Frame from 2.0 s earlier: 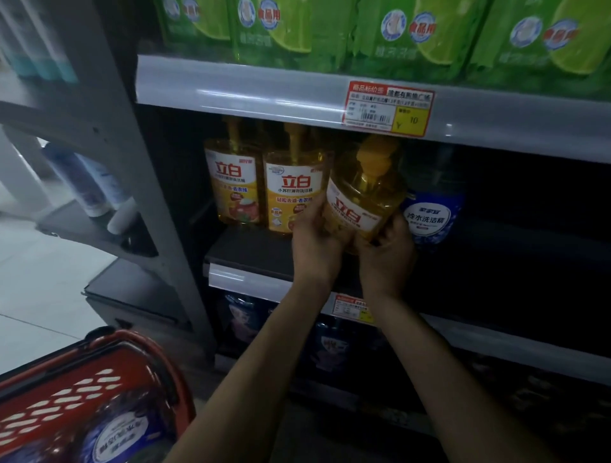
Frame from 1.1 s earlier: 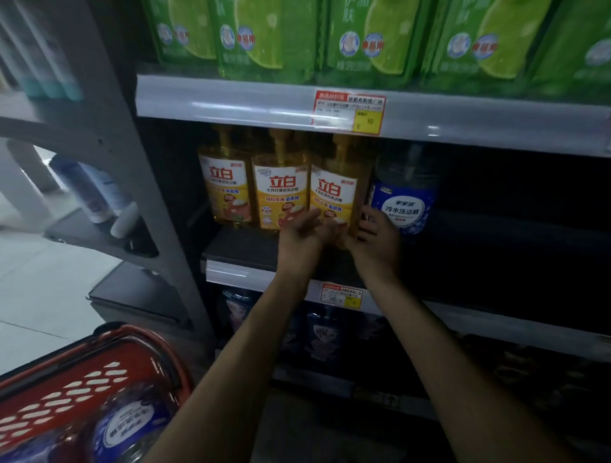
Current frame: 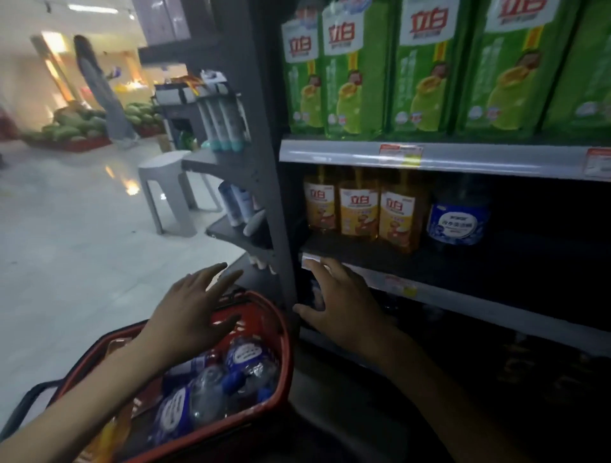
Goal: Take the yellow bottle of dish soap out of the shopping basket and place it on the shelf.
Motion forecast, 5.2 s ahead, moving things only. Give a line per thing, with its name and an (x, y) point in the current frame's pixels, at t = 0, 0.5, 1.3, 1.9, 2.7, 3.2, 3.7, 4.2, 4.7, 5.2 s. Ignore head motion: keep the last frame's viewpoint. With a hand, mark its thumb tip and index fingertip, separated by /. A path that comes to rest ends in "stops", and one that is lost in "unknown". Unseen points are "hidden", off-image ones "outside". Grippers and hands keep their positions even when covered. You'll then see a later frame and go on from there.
yellow dish soap pump bottle: (115, 420) (115, 420) (114, 407) (122, 383) (147, 321) (137, 340) (192, 296) (265, 286) (316, 240) (331, 222)
left hand: (241, 316)/(240, 271) (134, 379)/(136, 350) (70, 366)/(60, 339) (47, 367)/(43, 341) (136, 370)/(95, 334) (112, 363)/(117, 354) (160, 341)/(156, 304) (243, 317)/(234, 287) (311, 262)/(304, 247) (323, 243)/(320, 224)
right hand: (293, 304)/(307, 255) (223, 371)/(220, 331) (87, 396)/(128, 374) (82, 395)/(117, 372) (115, 341)/(90, 335) (137, 327)/(139, 309) (141, 325)/(163, 303) (234, 312)/(255, 276) (296, 257)/(323, 232) (320, 230)/(351, 204)

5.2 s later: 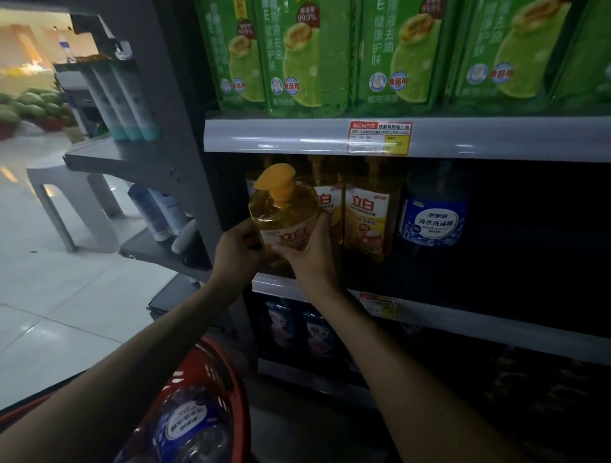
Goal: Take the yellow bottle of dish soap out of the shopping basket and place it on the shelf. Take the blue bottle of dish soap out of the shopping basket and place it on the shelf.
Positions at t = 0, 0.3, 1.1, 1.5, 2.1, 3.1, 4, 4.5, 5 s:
red shopping basket: (153, 410) (153, 410) (153, 410) (153, 410) (153, 410) outside outside outside outside
left hand: (279, 260)/(273, 235) (283, 258)/(280, 233) (284, 250)/(272, 224) (255, 278)/(241, 237) outside/(35, 422) outside outside outside outside
right hand: (274, 244)/(312, 205) (279, 243)/(312, 211) (294, 245)/(311, 215) (285, 263)/(307, 226) (164, 431)/(178, 346) outside/(243, 455) outside outside outside

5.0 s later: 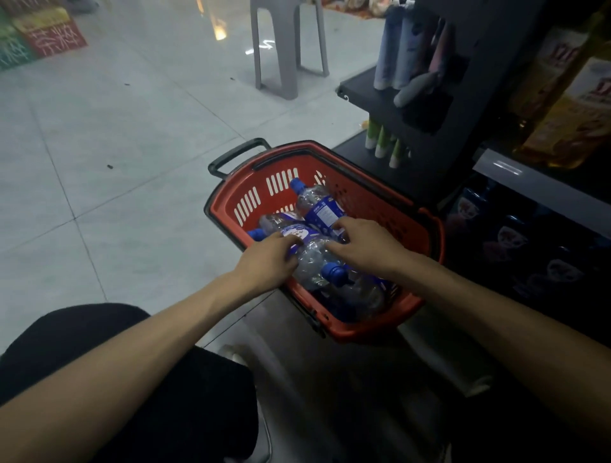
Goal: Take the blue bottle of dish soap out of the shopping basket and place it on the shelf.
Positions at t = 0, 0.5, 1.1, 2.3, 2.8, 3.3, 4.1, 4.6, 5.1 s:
blue-label dish soap pump bottle: (307, 252) (303, 248) (308, 226) (483, 229) outside outside outside outside outside
left hand: (296, 254)/(301, 238) (271, 241)/(278, 233) (283, 245)/(276, 217) (499, 261)/(461, 235) outside outside outside outside outside
right hand: (325, 244)/(332, 236) (286, 244)/(321, 244) (329, 242)/(311, 214) (519, 256)/(538, 228) unknown

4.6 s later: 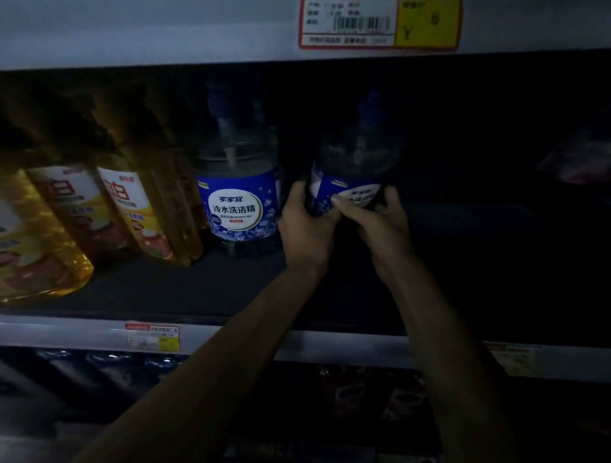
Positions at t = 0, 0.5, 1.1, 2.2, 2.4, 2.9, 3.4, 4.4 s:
blue-label dish soap pump bottle: (351, 177) (334, 174) (334, 181) stops
left hand: (340, 203)/(323, 194) (331, 215)/(310, 186) (325, 241)/(300, 203) outside outside outside outside outside
right hand: (333, 204)/(358, 181) (344, 215)/(346, 192) (346, 245)/(375, 202) outside outside outside outside outside

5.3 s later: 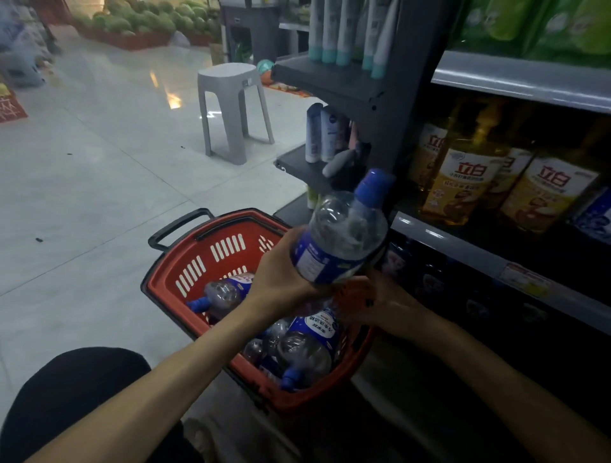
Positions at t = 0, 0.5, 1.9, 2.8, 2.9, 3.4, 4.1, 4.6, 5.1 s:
blue-label dish soap pump bottle: (329, 253) (405, 282) outside outside outside outside outside outside outside
left hand: (337, 290)/(317, 234) (389, 314)/(385, 248) outside outside outside outside outside (596, 316)/(609, 250) (356, 332)/(365, 284)
right hand: (340, 318)/(338, 275) (382, 324)/(390, 270) outside outside outside outside outside outside (429, 344)/(441, 279)

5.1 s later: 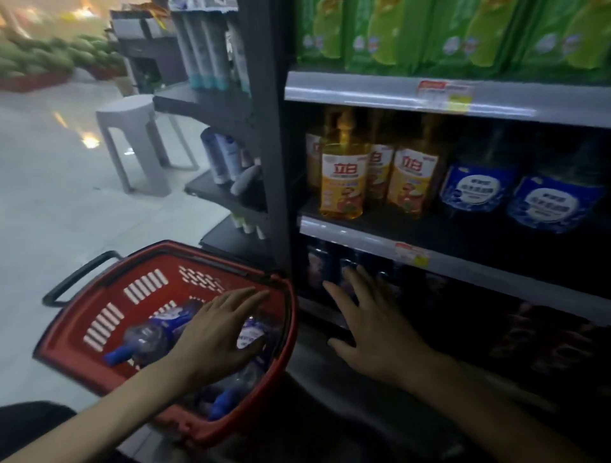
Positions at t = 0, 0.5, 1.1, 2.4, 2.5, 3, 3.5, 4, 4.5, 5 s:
blue-label dish soap pump bottle: (248, 348) (248, 348) (248, 348) (265, 344) (265, 341) (251, 347) (231, 307) (266, 287) (306, 293) (436, 308)
left hand: (263, 341)/(267, 293) (223, 375)/(226, 348) (218, 364)/(209, 358) (274, 361)/(249, 332) (278, 357)/(246, 318) (238, 358)/(263, 309) (208, 331)/(239, 283) (247, 291)/(190, 238) (305, 298)/(302, 290) (419, 313)/(405, 291)
right hand: (326, 334)/(326, 272) (304, 390)/(269, 355) (307, 364)/(280, 346) (325, 386)/(289, 347) (324, 387)/(287, 348) (314, 380)/(285, 345) (252, 351)/(256, 280) (255, 316)/(276, 281) (304, 325)/(309, 291) (429, 342)/(423, 300)

